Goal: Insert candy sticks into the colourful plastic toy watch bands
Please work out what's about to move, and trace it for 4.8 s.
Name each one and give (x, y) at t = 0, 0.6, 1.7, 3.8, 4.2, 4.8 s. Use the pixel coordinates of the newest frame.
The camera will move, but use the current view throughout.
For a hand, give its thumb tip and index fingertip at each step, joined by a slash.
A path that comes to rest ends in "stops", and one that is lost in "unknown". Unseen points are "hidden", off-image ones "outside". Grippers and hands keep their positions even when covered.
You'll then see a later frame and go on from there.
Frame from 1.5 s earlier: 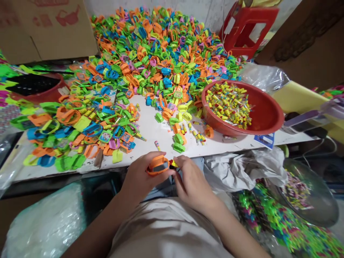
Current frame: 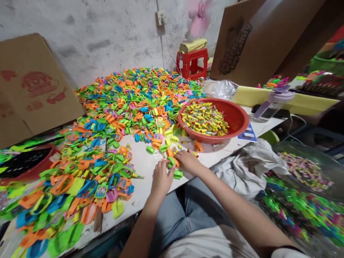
green toy watch band: (171, 163) (165, 169) (162, 184) hidden hidden hidden
yellow wrapped candy stick: hidden (183, 158) (176, 181) hidden hidden hidden
orange toy watch band: (177, 162) (177, 162) (177, 162) (175, 163) (168, 173) (161, 183)
yellow wrapped candy stick: hidden hidden hidden (193, 156) (183, 153) (174, 181)
left hand: (173, 166)/(171, 162) (171, 165)/(169, 164) (169, 189)/(163, 175) (175, 162)/(173, 163) (173, 176)/(166, 167) (163, 185)/(157, 185)
right hand: (177, 161)/(175, 159) (181, 159)/(181, 158) (177, 182)/(174, 175) unknown

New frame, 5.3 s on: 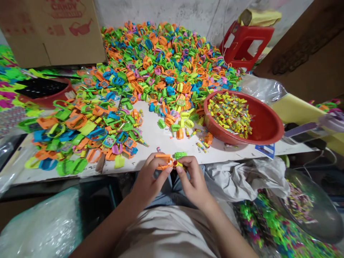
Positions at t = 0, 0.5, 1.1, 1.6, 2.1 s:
orange toy watch band: (163, 161) (162, 163) (157, 169) (137, 194) (113, 223)
yellow wrapped candy stick: (177, 164) (176, 165) (169, 170) (152, 193) (139, 214)
left hand: (168, 167)/(169, 167) (168, 169)/(168, 171) (166, 173)/(163, 177) (150, 193)/(143, 198) (123, 229)/(123, 225)
right hand: (179, 166)/(178, 163) (179, 168)/(176, 167) (167, 175)/(169, 176) (146, 194)/(154, 194) (130, 222)/(138, 213)

